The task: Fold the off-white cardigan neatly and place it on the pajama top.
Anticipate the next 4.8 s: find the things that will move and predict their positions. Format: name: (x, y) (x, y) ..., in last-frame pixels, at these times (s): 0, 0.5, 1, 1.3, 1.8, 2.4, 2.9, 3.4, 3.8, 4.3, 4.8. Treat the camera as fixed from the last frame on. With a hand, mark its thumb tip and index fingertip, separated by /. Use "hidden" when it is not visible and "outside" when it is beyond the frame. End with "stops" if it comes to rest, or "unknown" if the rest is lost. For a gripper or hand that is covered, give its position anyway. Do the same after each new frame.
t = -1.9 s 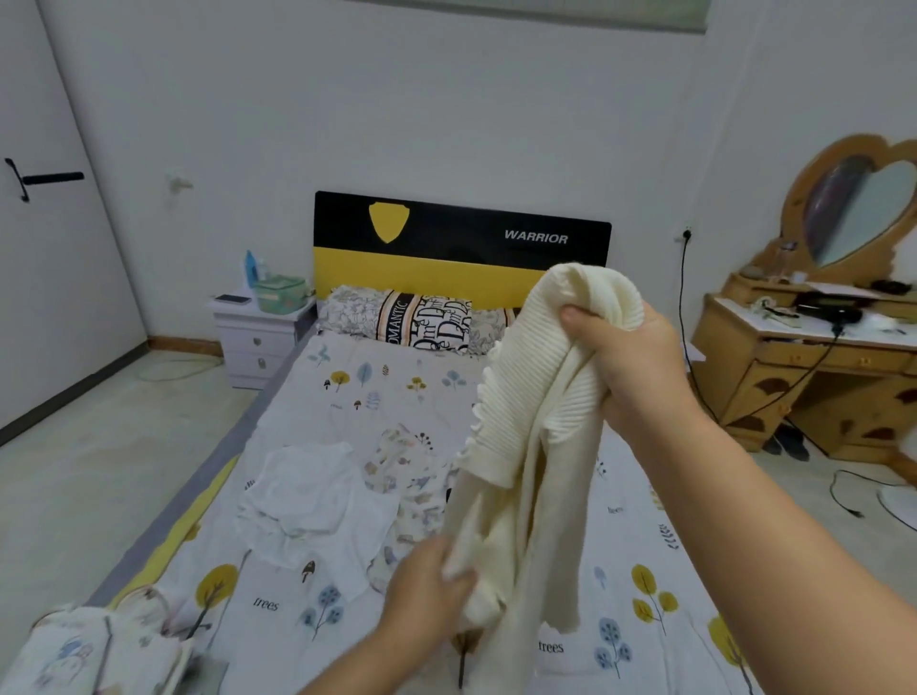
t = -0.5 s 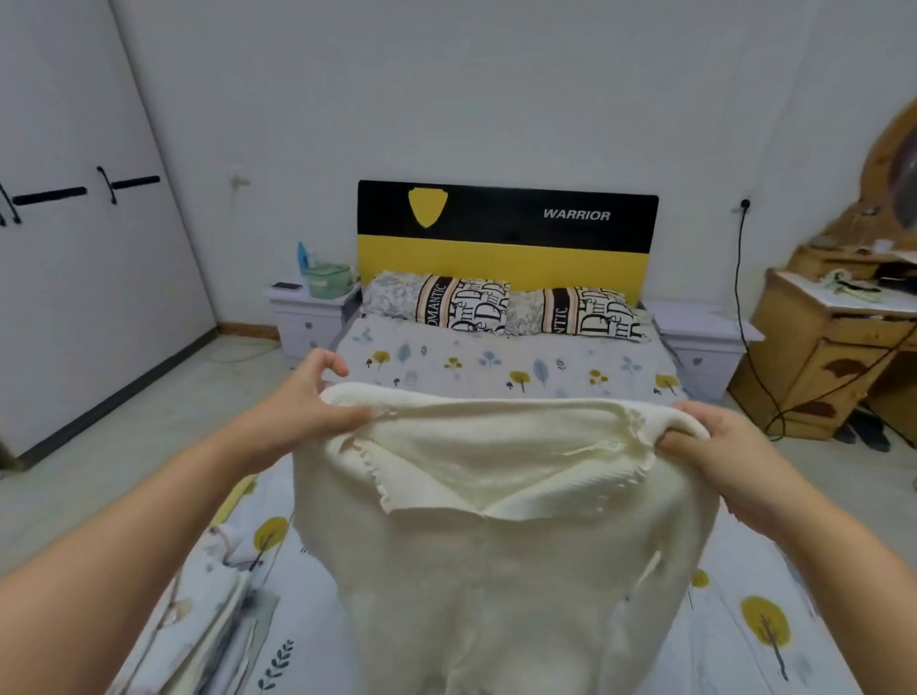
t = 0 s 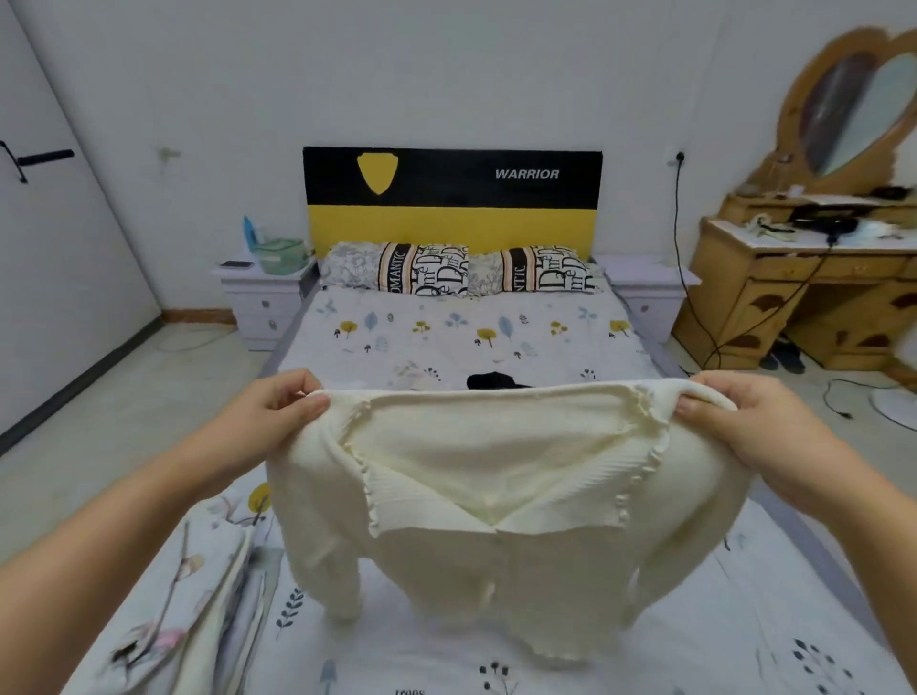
off-white cardigan: (504, 530) (495, 598) (493, 603) (488, 573) (483, 583) (482, 604) (483, 614) (484, 617) (477, 601) (483, 589) (497, 601)
left hand: (330, 396)/(323, 419) (353, 401)/(342, 419) (401, 493)/(390, 500) (415, 461)/(410, 467) (448, 526)/(436, 506) (409, 644)/(407, 653) (400, 673)/(387, 672) (323, 673)/(323, 639) (351, 624)/(342, 621) (437, 561)/(450, 564) (419, 523)/(428, 519)
right hand: (667, 403)/(661, 418) (635, 419)/(637, 433) (572, 502)/(569, 506) (552, 464)/(554, 472) (506, 547)/(517, 511) (566, 640)/(579, 616) (584, 684)/(593, 651) (449, 679)/(453, 652) (405, 662)/(416, 635) (481, 614)/(470, 608) (461, 618)/(515, 595)

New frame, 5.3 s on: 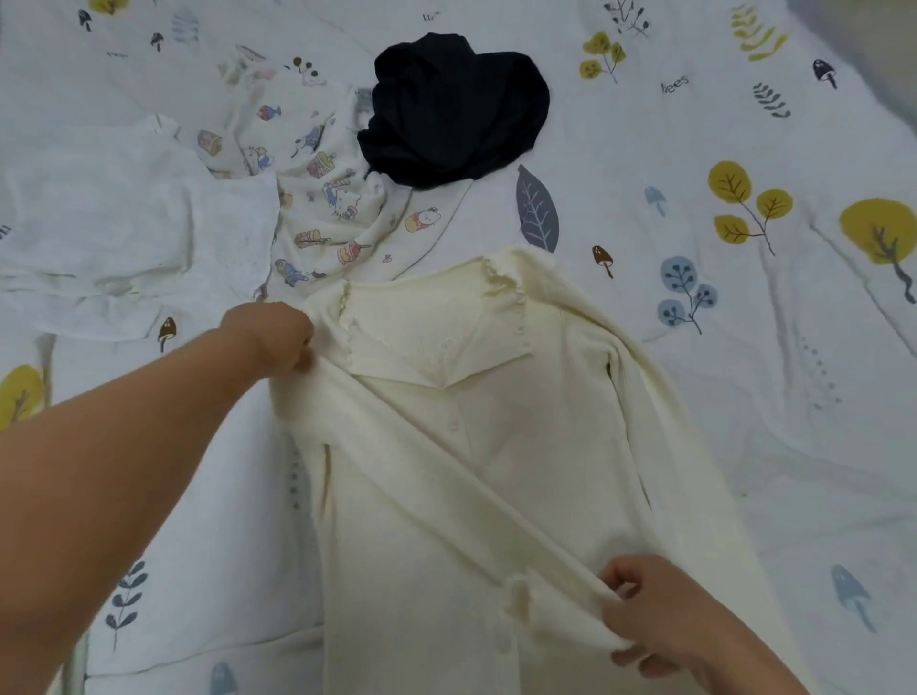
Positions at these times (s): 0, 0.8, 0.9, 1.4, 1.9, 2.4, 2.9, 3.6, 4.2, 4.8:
off-white cardigan: (494, 480) (495, 486) (495, 486) (495, 496) (479, 523) (476, 505) (476, 502) (485, 488) (492, 468) (491, 471)
left hand: (309, 353)/(291, 352) (488, 484)/(490, 420) (481, 487)/(481, 424) (558, 517)/(565, 465) (611, 481)/(632, 506) (428, 545)/(421, 570) (398, 562)/(374, 597) (407, 592)/(382, 569) (286, 374)/(260, 361) (449, 508)/(433, 453)
right hand: (603, 614)/(590, 609) (557, 540)/(572, 485) (554, 547)/(568, 507) (737, 593)/(742, 589) (564, 562)/(547, 525) (515, 577)/(529, 555) (488, 554)/(492, 569) (595, 358)/(640, 329) (602, 267)/(618, 269) (495, 453)/(503, 392)

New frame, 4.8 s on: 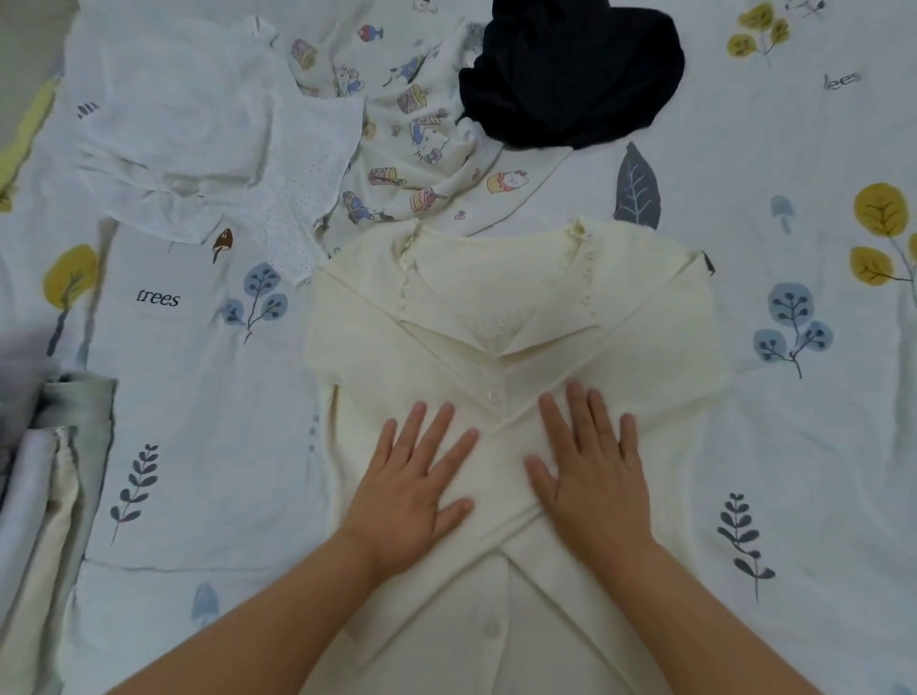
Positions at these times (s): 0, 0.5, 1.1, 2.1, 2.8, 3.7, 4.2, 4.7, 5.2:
off-white cardigan: (513, 459) (513, 459) (510, 481) (507, 347) (507, 343) (504, 453) (496, 483) (500, 478) (496, 486)
left hand: (467, 496)/(462, 433) (427, 609)/(432, 559) (249, 685)/(368, 614) (380, 299)/(345, 294) (418, 359)/(407, 301) (362, 599)/(457, 509) (433, 445)/(417, 398) (511, 537)/(504, 473) (522, 518)/(530, 454)
right hand: (530, 451)/(555, 389) (564, 613)/(553, 564) outside/(663, 615) (654, 312)/(693, 295) (597, 358)/(605, 301) (653, 609)/(589, 522) (539, 456)/(543, 382) (665, 477)/(736, 434) (640, 497)/(666, 469)

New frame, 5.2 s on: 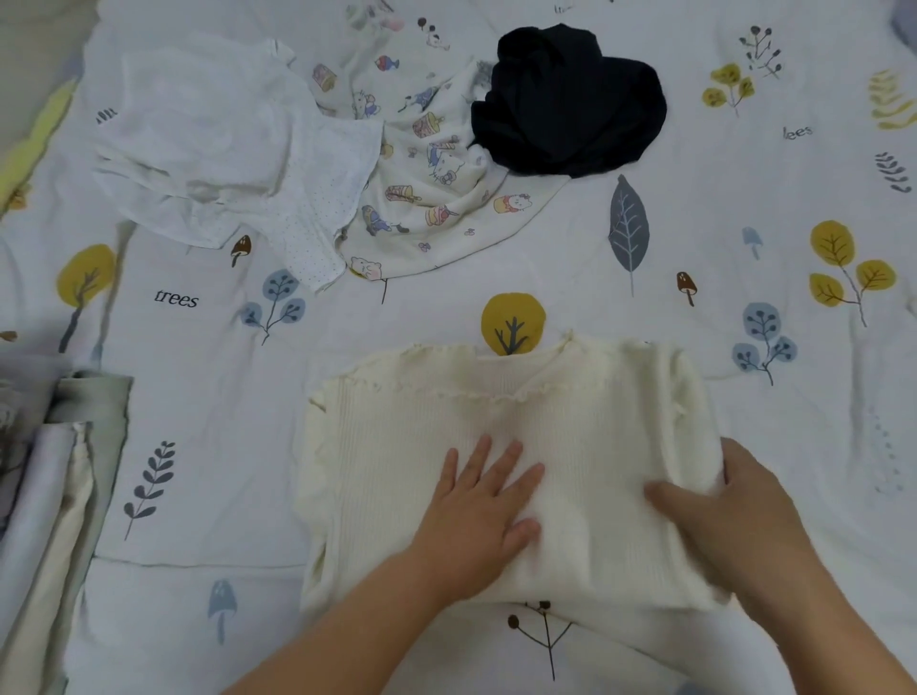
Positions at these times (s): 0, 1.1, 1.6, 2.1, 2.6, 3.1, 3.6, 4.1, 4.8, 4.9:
off-white cardigan: (513, 476) (400, 475) (400, 475) (401, 480) (391, 544) outside hidden outside outside outside
left hand: (533, 507)/(538, 449) (388, 478)/(378, 414) (395, 486)/(392, 430) (361, 476)/(317, 466) (313, 556)/(343, 500) outside unknown
right hand: (643, 482)/(666, 457) (408, 492)/(436, 437) (407, 488)/(437, 426) (447, 480)/(465, 471) (445, 553)/(451, 497) (216, 633)/(181, 494) unknown

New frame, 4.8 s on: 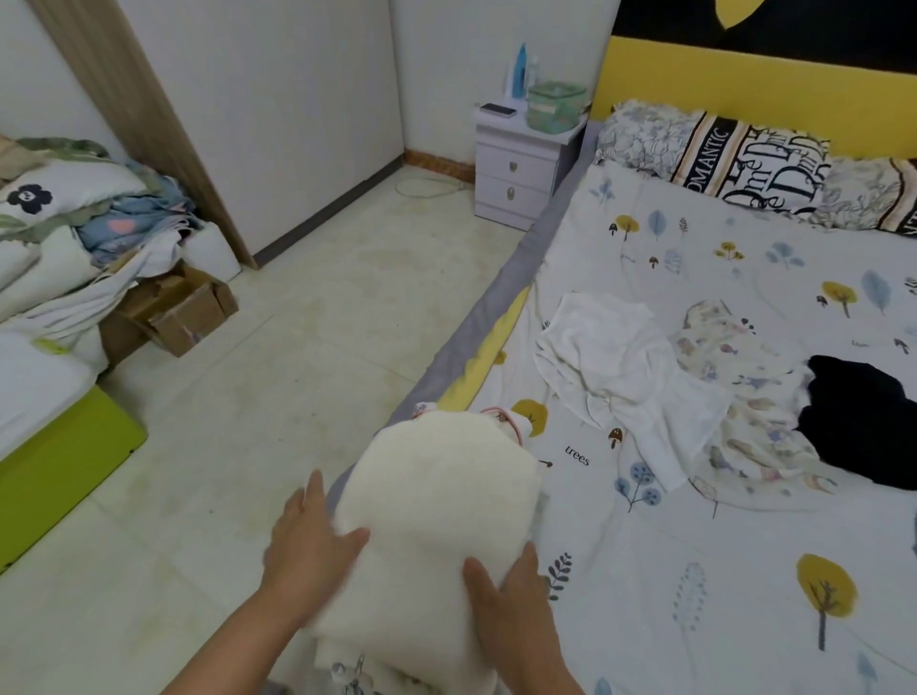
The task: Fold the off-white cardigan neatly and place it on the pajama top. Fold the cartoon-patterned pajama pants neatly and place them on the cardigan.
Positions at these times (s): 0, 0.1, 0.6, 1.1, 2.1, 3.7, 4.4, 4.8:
cartoon-patterned pajama pants: (748, 408) (748, 408) (748, 408) (748, 408) (748, 408) (748, 408) (738, 431) (725, 486)
left hand: (363, 515)/(309, 466) (383, 493)/(356, 431) (388, 565)/(379, 494) (387, 548)/(376, 487) (421, 528)/(435, 499) (734, 479)/(730, 457) (741, 495)/(736, 497) unknown
right hand: (473, 551)/(524, 531) (485, 528)/(551, 490) (378, 644)/(428, 567) (404, 563)/(439, 505) (464, 565)/(457, 532) (858, 507)/(844, 464) (764, 515)/(753, 484) (792, 667)/(780, 633)

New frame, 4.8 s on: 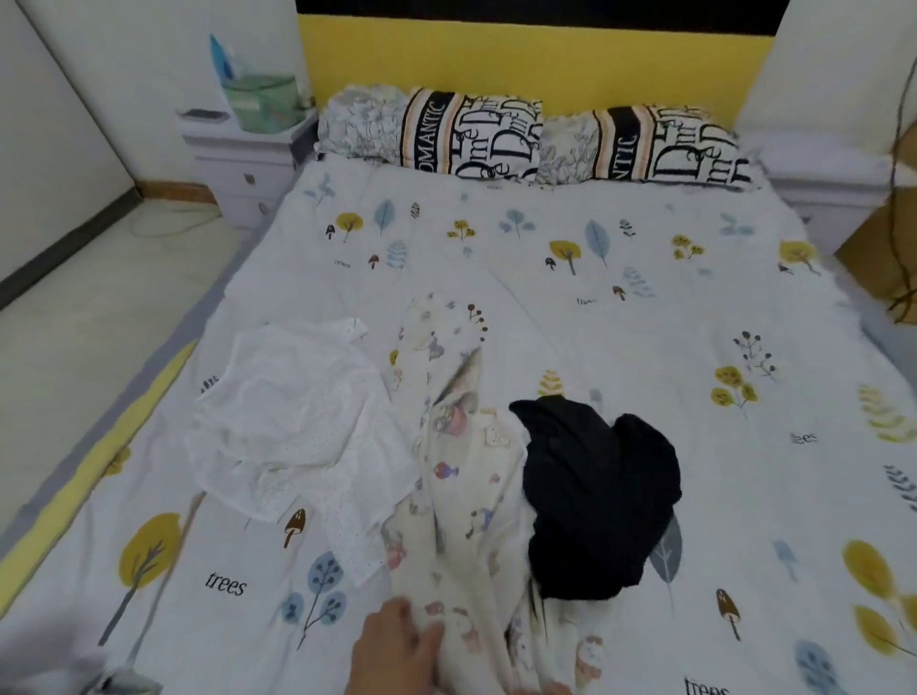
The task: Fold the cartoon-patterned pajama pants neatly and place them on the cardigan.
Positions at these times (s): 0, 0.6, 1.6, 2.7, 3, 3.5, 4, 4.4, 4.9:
cartoon-patterned pajama pants: (466, 523) (499, 620) hidden hidden hidden hidden hidden hidden hidden
black garment: (595, 494) (669, 634) hidden hidden hidden hidden hidden hidden hidden
right hand: outside outside/(617, 624) unknown

